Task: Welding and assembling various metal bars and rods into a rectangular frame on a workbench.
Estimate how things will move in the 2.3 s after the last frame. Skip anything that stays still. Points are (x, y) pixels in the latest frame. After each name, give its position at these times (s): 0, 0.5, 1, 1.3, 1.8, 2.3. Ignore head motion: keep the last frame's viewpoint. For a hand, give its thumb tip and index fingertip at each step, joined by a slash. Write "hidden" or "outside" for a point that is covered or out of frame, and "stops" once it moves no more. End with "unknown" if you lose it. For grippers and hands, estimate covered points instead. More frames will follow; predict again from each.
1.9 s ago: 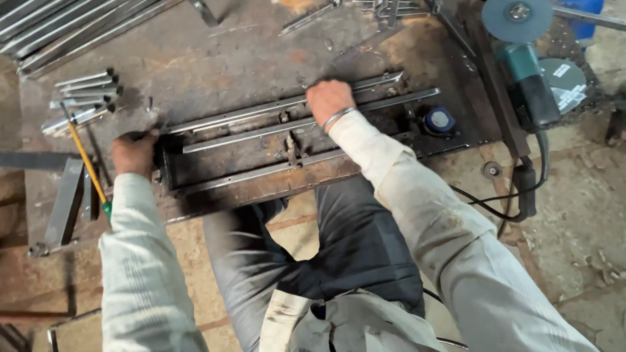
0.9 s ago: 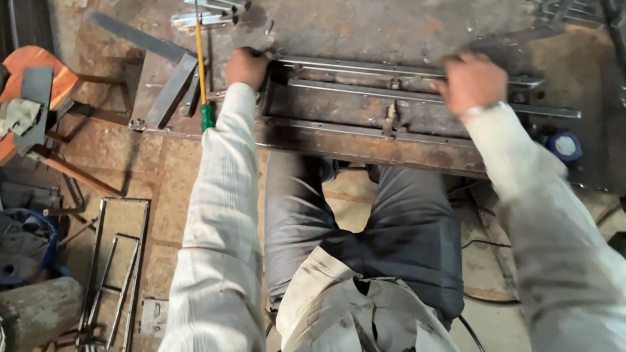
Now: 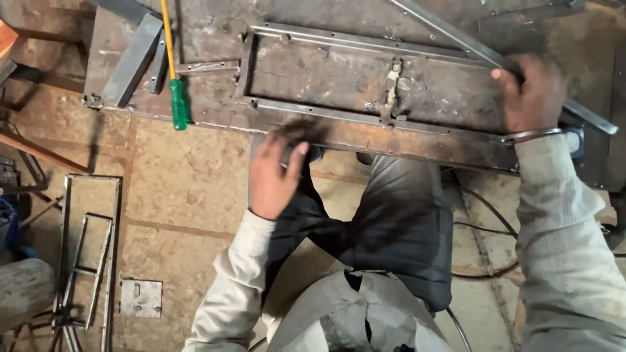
long square steel tube: (494, 59) (460, 68) (415, 104) (393, 105) (387, 98) (379, 127)
left hand: (299, 143)/(294, 132) (349, 151)/(342, 136) (234, 91)/(233, 82) (245, 87)/(244, 76) (228, 80)/(223, 86) (217, 118)/(217, 126)
right hand: (499, 84)/(514, 74) (489, 98)/(505, 91) (463, 120)/(477, 111) (450, 119)/(463, 113) (418, 111)/(435, 98) (396, 138)/(407, 124)

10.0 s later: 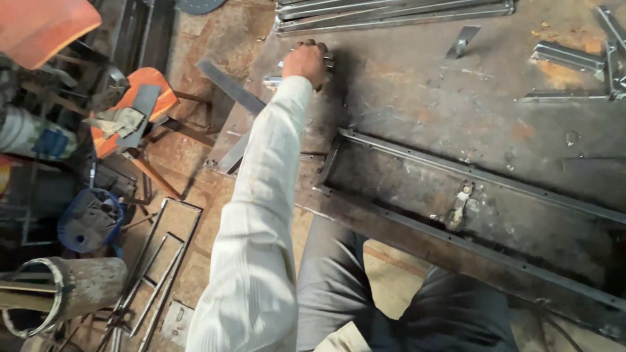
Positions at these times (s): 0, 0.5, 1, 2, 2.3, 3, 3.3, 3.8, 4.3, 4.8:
short dark steel tube: hidden hidden (300, 100) (268, 111) stops
pair of short steel tubes: (569, 57) (569, 57) (569, 57) (569, 57) (569, 57) (508, 51) (476, 63) (350, 83) (248, 100) (248, 100)
left hand: (325, 61)/(323, 52) (314, 72)/(312, 50) (297, 96)/(299, 84) (260, 97)/(245, 95) (284, 153)/(278, 137) (286, 167)/(273, 147) (285, 172)/(270, 152) (282, 174)/(267, 154) (294, 170)/(282, 149) (300, 168)/(289, 148)

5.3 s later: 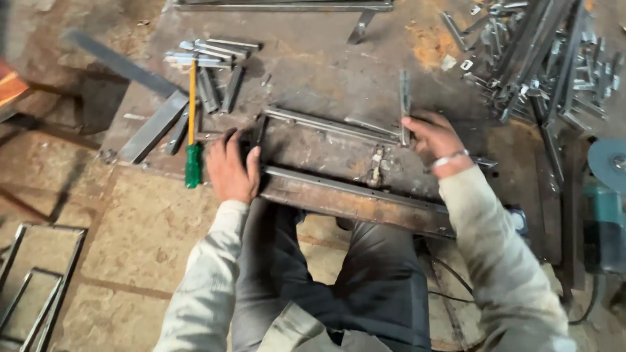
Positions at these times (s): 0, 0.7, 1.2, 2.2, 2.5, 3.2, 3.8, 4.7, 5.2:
short mitred steel tube: (405, 106) (395, 159) (524, 232) (431, 79) (418, 73) (376, 51) (444, 182) (453, 187) (448, 176)
short mitred steel tube: hidden hidden hidden hidden hidden (372, 68) (346, 147) (383, 188) (352, 194)
short thin steel piece: (372, 127) (344, 188) (322, 236) stops
left hand: (256, 147)/(237, 131) (373, 201)/(376, 187) (247, 196)/(276, 177) (143, 219)/(163, 218) unknown
right hand: (409, 121)/(407, 115) (377, 199)/(374, 193) (516, 265)/(513, 263) (428, 87)/(438, 84) (430, 62)/(431, 66) (390, 55)/(395, 49) (489, 168)/(462, 165) (473, 209)/(486, 214) (465, 192)/(478, 193)

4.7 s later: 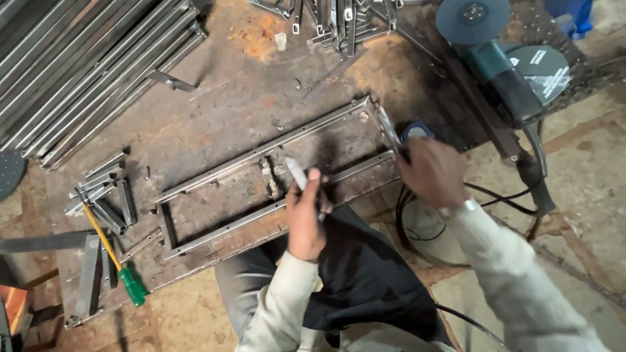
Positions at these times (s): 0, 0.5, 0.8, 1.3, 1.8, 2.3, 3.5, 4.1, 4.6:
long square steel tube: (266, 149) (266, 149) (266, 149) (266, 149) (266, 149) (225, 133) (224, 153) (223, 146) (223, 146)
long square steel tube: (282, 204) (282, 204) (282, 204) (282, 204) (282, 204) (282, 204) (282, 204) (246, 211) (223, 211)
short mitred steel tube: (389, 132) (386, 119) (368, 120) stops
short mitred steel tube: (304, 186) (277, 209) (227, 217) (119, 198) (138, 179) (124, 185) (143, 193) stops
left hand: (316, 175)/(322, 178) (283, 198)/(289, 197) (229, 209)/(236, 205) (127, 205)/(134, 203) (138, 186)/(128, 196) (116, 196)/(107, 201) (133, 212)/(129, 209) (132, 214)/(127, 207) (136, 205)/(127, 201)
right hand: (395, 158)/(411, 155) (393, 138)/(405, 131) (390, 124)/(404, 119) (387, 132)/(399, 118) (370, 182)/(378, 169) (146, 178)/(140, 154) (158, 198)/(154, 181) (167, 241)/(168, 229) (162, 238)/(161, 225)

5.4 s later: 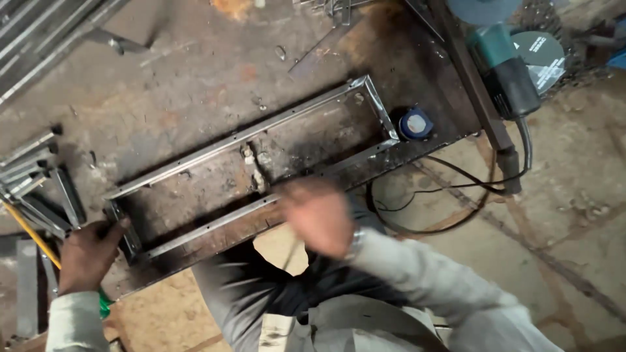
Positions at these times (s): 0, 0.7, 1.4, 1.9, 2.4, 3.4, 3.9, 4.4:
long square steel tube: (240, 136) (272, 124) (287, 124) (290, 112) (284, 104) (297, 100) (304, 115) (304, 115)
short mitred steel tube: (381, 109) (404, 91) (398, 89) (398, 83) (399, 98) (391, 100) (474, 65) (442, 191)
short mitred steel tube: (125, 230) (154, 201) stops
left hand: (124, 221)/(116, 230) (361, 93)/(352, 80) (349, 99)/(353, 84) (352, 93)/(354, 80) (393, 89)/(351, 53) (392, 86)/(348, 48) (364, 96)/(360, 64) (433, 172)/(428, 157)
right hand: (282, 210)/(278, 191) (393, 102)/(410, 100) (394, 100)/(407, 99) (395, 96)/(405, 98) (387, 64)/(388, 63) (376, 64)/(383, 60) (458, 68)/(470, 77) (446, 187)/(418, 193)

